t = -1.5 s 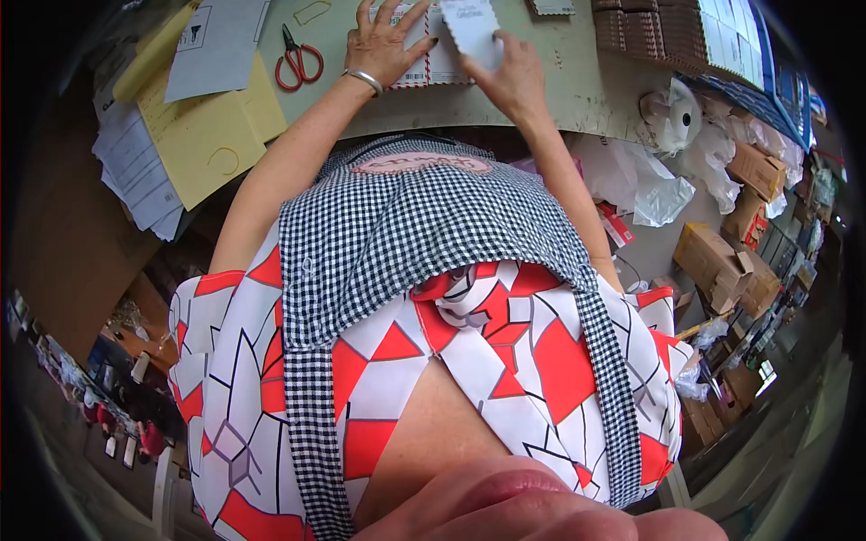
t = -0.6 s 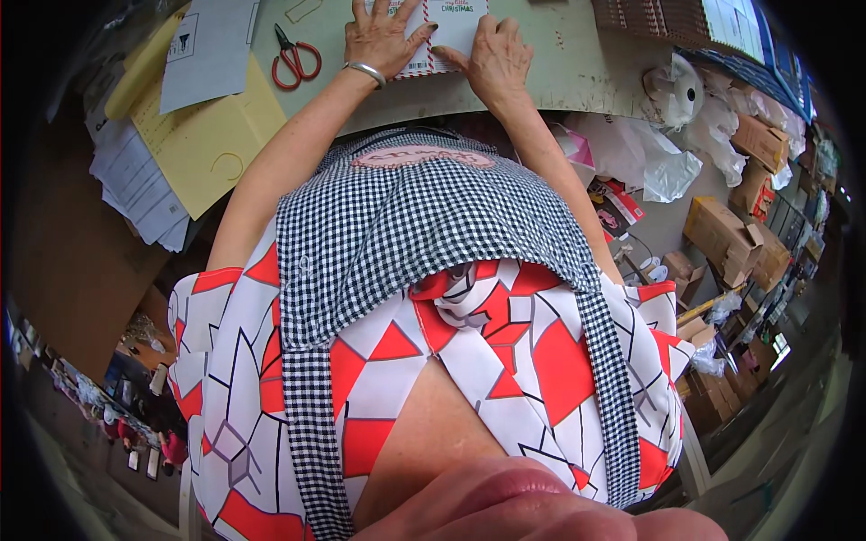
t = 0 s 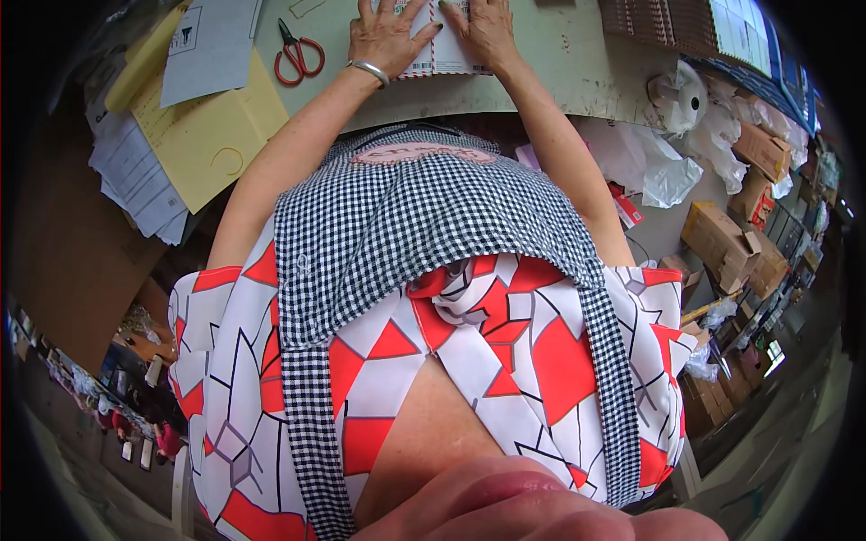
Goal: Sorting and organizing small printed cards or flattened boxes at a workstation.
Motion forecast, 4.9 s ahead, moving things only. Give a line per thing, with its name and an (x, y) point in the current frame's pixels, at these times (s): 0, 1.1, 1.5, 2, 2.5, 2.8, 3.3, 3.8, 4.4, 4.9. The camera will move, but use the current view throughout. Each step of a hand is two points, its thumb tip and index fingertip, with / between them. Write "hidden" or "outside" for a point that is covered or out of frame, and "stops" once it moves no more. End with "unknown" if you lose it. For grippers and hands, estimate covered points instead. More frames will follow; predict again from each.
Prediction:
small bunch of Christmas cards: hidden hidden hidden hidden hidden hidden outside (516, 16) (532, 25) (532, 25)
left hand: (431, 33)/outside outside outside outside outside outside outside (420, 45)/(412, 15) (428, 40)/(423, 9) (423, 46)/(417, 13)
right hand: (445, 9)/outside outside outside outside outside outside outside outside (431, 29)/outside (418, 30)/outside

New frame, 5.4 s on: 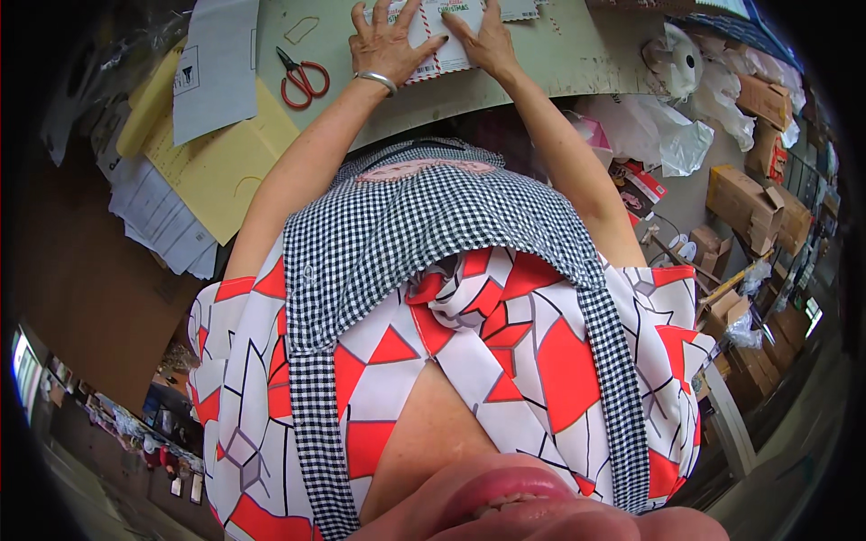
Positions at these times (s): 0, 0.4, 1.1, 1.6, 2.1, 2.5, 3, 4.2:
left hand: (440, 41)/outside (438, 23)/outside (461, 14)/outside (473, 11)/outside (480, 12)/outside (478, 9)/outside (488, 10)/outside (490, 13)/outside

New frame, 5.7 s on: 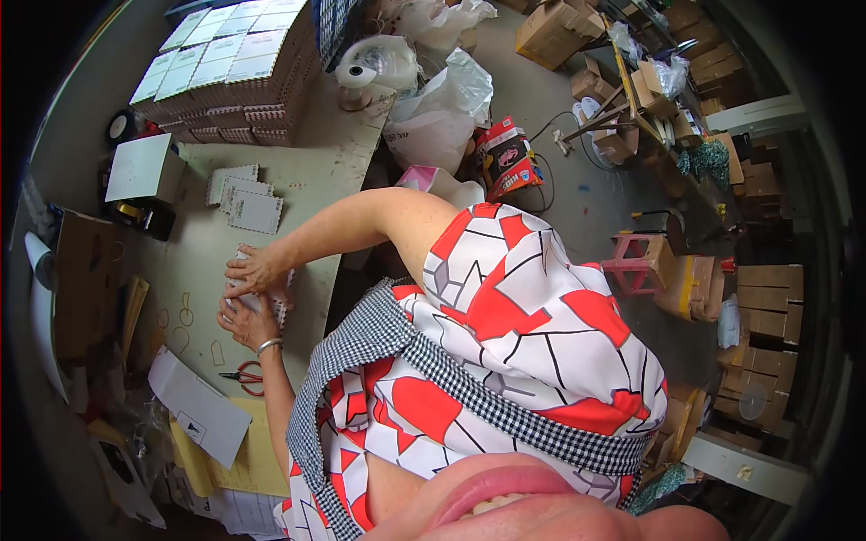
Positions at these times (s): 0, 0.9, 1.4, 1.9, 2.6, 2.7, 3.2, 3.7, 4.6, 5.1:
small bunch of Christmas cards: (264, 269) (219, 353) stops
left hand: (262, 289)/(227, 286) (256, 320)/(222, 310) (245, 343)/(211, 336) (241, 345)/(223, 330) (268, 335)/(227, 324) (267, 335)/(227, 325) (268, 335)/(226, 326) (270, 337)/(223, 323) stops
right hand: (291, 301)/(230, 298) (243, 325)/(212, 274) (243, 337)/(219, 282) (247, 336)/(224, 283) (252, 325)/(230, 271) (256, 326)/(236, 270) (254, 333)/(239, 287) (251, 331)/(236, 278) (263, 328)/(236, 266) (257, 345)/(228, 271)

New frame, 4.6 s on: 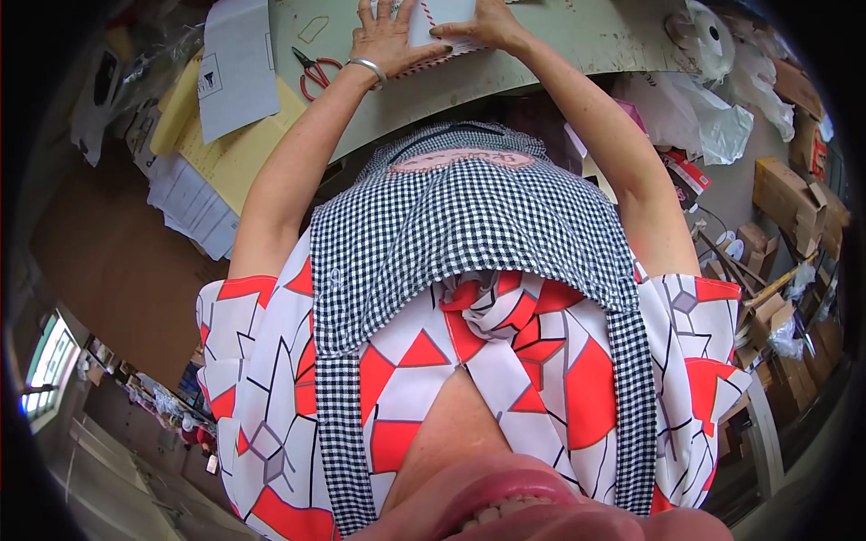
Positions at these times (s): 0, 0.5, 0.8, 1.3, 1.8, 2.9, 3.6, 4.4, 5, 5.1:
small bunch of Christmas cards: hidden hidden hidden hidden hidden (453, 9) outside stops
left hand: (440, 54)/outside (441, 49)/outside (443, 41)/outside (448, 32)/outside (441, 33)/outside (426, 38)/outside unknown
right hand: (437, 36)/outside (424, 40)/outside (433, 21)/outside (441, 12)/outside (439, 7)/outside (432, 9)/outside outside (423, 33)/outside (411, 25)/outside (407, 27)/outside

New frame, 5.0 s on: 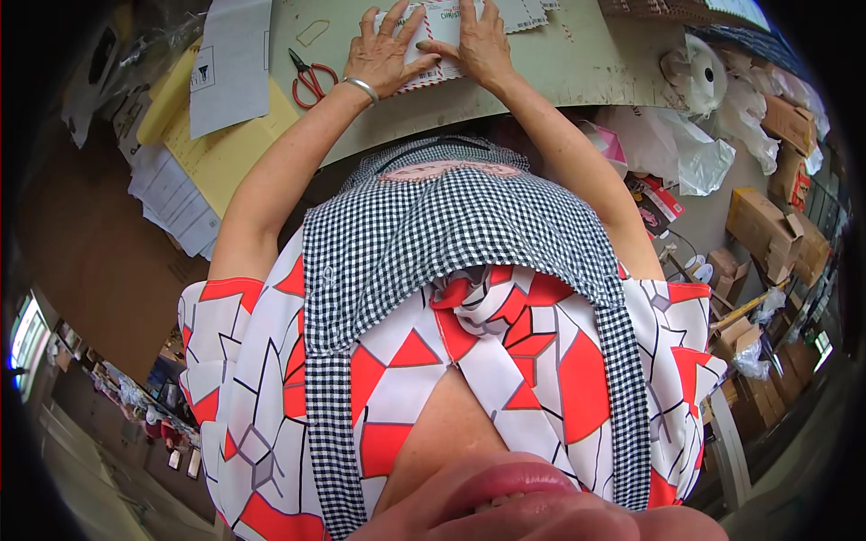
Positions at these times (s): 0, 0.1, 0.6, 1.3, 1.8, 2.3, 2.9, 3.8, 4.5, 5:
left hand: (434, 64)/(416, 11) (430, 67)/(412, 13) (435, 67)/(421, 17) (436, 50)/(426, 4) (438, 56)/(427, 8) (448, 65)/(437, 10) (452, 64)/(433, 1) (436, 64)/(423, 10) stops
right hand: (424, 45)/outside (420, 47)/outside (428, 55)/outside (429, 40)/outside (432, 46)/outside (445, 49)/outside (452, 54)/outside (425, 45)/outside unknown

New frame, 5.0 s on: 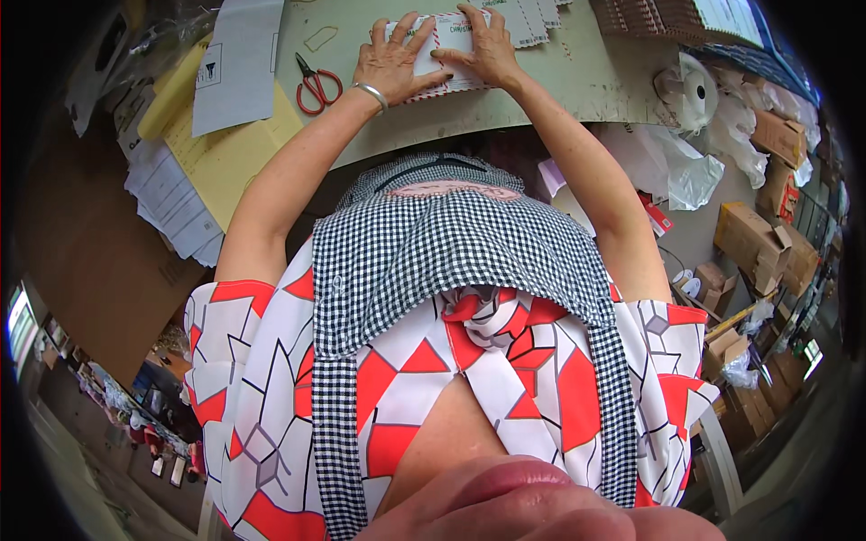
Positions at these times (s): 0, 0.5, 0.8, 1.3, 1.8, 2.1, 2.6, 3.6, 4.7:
stack of striped-edge Christmas cards: (468, 51) (468, 51) (468, 51) (468, 51) (468, 51) (458, 56) (450, 58) stops
stack of striped-edge Christmas cards: (414, 61) (414, 61) (414, 61) (414, 61) (414, 61) (406, 64) (396, 71) (393, 67) (404, 65)
left hand: (443, 76)/(432, 23) (440, 61)/(424, 20) (430, 41)/(424, 12) (433, 36)/(421, 13) (431, 40)/(418, 18) (430, 42)/(416, 20) (426, 59)/(409, 22) (423, 61)/(408, 19) (432, 48)/(413, 16)

